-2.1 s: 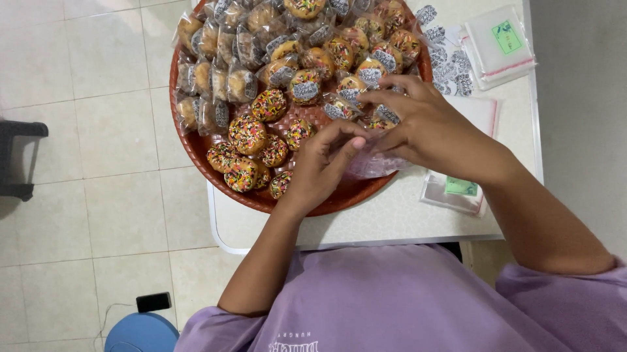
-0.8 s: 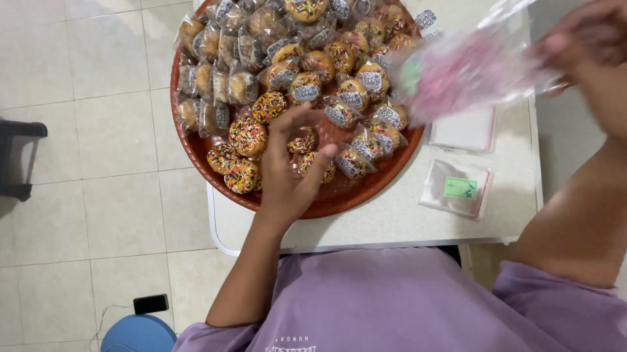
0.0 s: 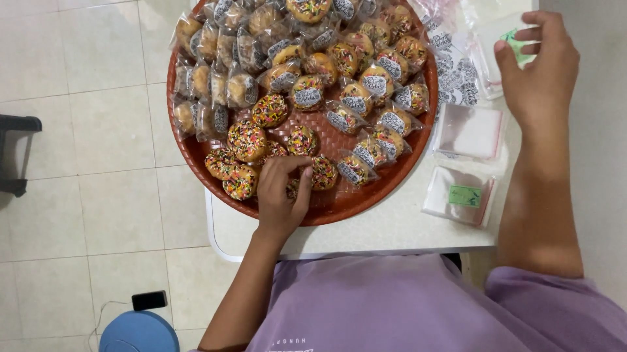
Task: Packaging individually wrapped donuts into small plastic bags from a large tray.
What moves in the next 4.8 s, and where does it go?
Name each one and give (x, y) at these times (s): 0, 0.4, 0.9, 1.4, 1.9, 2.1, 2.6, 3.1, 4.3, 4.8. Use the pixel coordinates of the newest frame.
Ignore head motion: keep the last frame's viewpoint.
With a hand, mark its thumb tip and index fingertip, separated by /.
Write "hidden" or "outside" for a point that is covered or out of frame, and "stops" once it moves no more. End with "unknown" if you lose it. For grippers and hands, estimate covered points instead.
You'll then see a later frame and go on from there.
bagged sprinkle donut: (410, 51) (410, 51) (428, 37) (378, 130) (368, 129) (367, 131) (367, 136) (371, 136) (370, 139) (375, 142)
black-and-white printed label: hidden hidden hidden hidden hidden hidden (467, 78) (415, 94) (378, 141) (383, 147)
left hand: (309, 170)/(310, 164) (326, 117)/(328, 107) (336, 108)/(337, 100) (382, 141)/(385, 116) (369, 137)/(371, 117) (369, 138)/(372, 120) (369, 142)/(373, 124) (375, 146)/(376, 124) (375, 149)/(381, 118) (378, 147)/(381, 129)
right hand: (501, 44)/(524, 21) (420, 47)/(431, 31) (449, 20)/(448, 22) (418, 114)/(407, 89) (450, 87)/(455, 71) (457, 83)/(458, 71) (470, 72)/(472, 76) (424, 85)/(424, 80) (393, 143)/(382, 132) (392, 146)/(384, 135)

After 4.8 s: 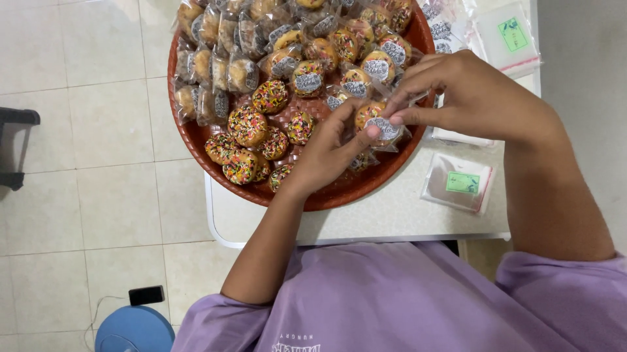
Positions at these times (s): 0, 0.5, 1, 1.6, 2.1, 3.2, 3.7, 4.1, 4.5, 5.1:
bagged sprinkle donut: (375, 119) (379, 121) (381, 121) (378, 129) (378, 129) (364, 110) (365, 113) (364, 112) (368, 112) (373, 104)
black-and-white printed label: (383, 128) (379, 130) (379, 134) (378, 141) (378, 140) (366, 120) (368, 123) (367, 122) (370, 122) (372, 117)
left hand: (378, 128)/(381, 112) (367, 110)/(374, 101) (367, 109)/(371, 105) (371, 113)/(368, 105) (366, 113)/(368, 112) (336, 98)/(340, 100) (338, 99)/(341, 100) (339, 98)/(343, 100) (341, 99)/(345, 102) (346, 98)/(348, 100)
right hand: (392, 127)/(384, 116) (386, 118)/(389, 108) (400, 101)/(401, 94) (370, 122)/(372, 106) (372, 113)/(375, 112) (394, 92)/(392, 87) (390, 99)/(383, 95) (387, 96)/(387, 92) (397, 90)/(389, 87) (403, 92)/(396, 97)

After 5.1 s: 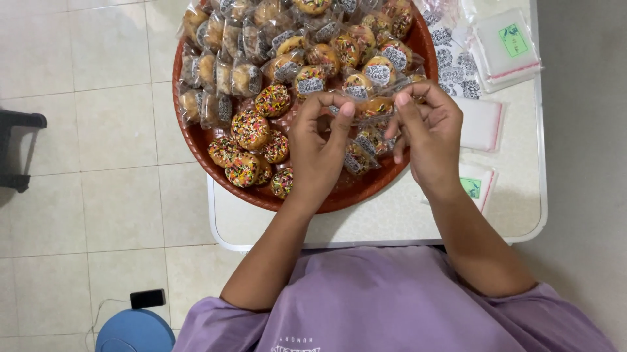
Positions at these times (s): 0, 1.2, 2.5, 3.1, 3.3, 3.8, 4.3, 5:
bagged sprinkle donut: (373, 109) (364, 109) (422, 30) (413, 41) stops
bagged sprinkle donut: (398, 16) (398, 16) (398, 16) (398, 16) (398, 16) (366, 92) (352, 125) (356, 127)
black-and-white printed label: (372, 121) hidden (414, 35) (409, 47) stops
left hand: (346, 102)/(348, 105) (341, 124)/(327, 99) (334, 150)/(351, 133) (331, 154)/(346, 137) (331, 152)/(348, 135) (375, 129)/(348, 75) (360, 136)/(348, 124) (365, 136)/(357, 119)
right hand: (403, 97)/(397, 101) (385, 121)/(392, 132) (413, 39)/(432, 31) (425, 4)/outside outside/(419, 1) (392, 66)/(391, 66) (451, 83)/(450, 59) (461, 54)/(461, 53)

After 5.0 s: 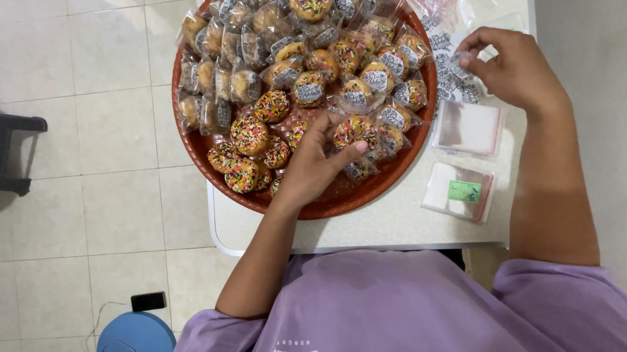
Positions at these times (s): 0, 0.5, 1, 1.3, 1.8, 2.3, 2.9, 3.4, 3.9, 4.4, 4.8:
bagged sprinkle donut: (356, 134) (365, 138) (369, 143) (369, 143) (368, 140) (370, 132) (378, 138) (373, 138) (375, 141) (372, 144) (370, 145)
black-and-white printed label: (460, 64) (393, 90) (381, 136) (377, 142) (372, 145) (376, 139) (380, 146) (373, 149) (375, 149) (370, 149) (368, 150)
left hand: (365, 143)/(356, 126) (377, 149)/(370, 126) (382, 156)/(374, 134) (381, 159)/(376, 137) (376, 153)/(378, 124) (365, 128)/(366, 99) (362, 124)/(370, 114) (359, 124)/(355, 128) (371, 127)/(368, 121) (367, 125)/(364, 123) (363, 125)/(358, 127)
right hand: (460, 59)/(461, 58) (404, 81)/(397, 77) (391, 126)/(385, 129) (390, 132)/(384, 135) (390, 145)/(383, 141) (382, 129)/(375, 123) (388, 133)/(379, 124) (392, 140)/(392, 132) (370, 118)/(376, 115) (373, 134)/(372, 120) (366, 127)/(368, 121)

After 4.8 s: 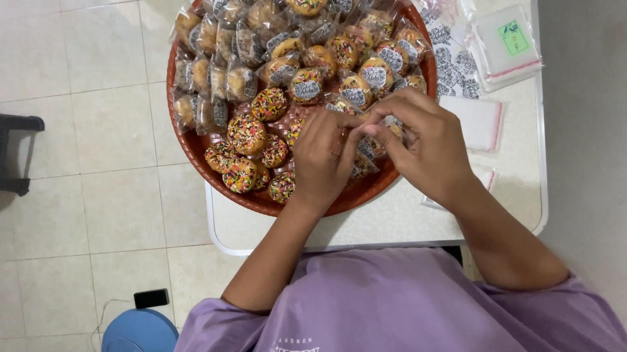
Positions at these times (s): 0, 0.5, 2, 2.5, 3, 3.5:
bagged sprinkle donut: (369, 144) (371, 135) (368, 133) (369, 123) (370, 124) (366, 108)
black-and-white printed label: (367, 150) (370, 143) (371, 140) (371, 132) (370, 134) hidden
left hand: (361, 124)/(357, 126) (357, 126)/(352, 128) (345, 114)/(341, 115) (351, 110)/(351, 108) (345, 112)/(347, 115) (344, 110)/(342, 117)
right hand: (365, 127)/(367, 120) (421, 75)/(416, 89) (389, 109)/(385, 108) (404, 99)/(390, 107) (398, 102)/(393, 114) (391, 100)/(384, 117)

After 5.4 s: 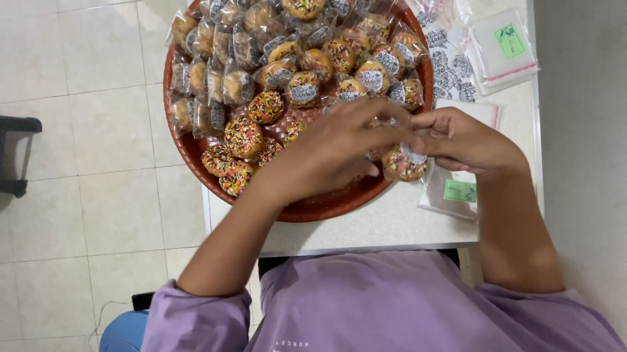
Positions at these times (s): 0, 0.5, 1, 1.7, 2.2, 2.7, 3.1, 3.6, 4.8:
bagged sprinkle donut: (405, 161) (458, 65) (399, 6) (401, 17) (397, 18) (391, 20) (385, 22) stops
bagged sprinkle donut: (373, 27) (373, 27) (375, 25) (369, 19) (372, 14) (362, 68) (351, 126) (329, 141) (351, 142)
black-and-white printed label: (414, 154) (468, 66) (397, 5) (397, 21) (393, 22) (388, 23) (383, 25) stops
black-and-white printed label: hidden hidden hidden hidden hidden hidden hidden (447, 84) (367, 128)
right hand: (412, 145)/(390, 137) (475, 57)/(479, 59) outside (399, 21)/(412, 9) unknown

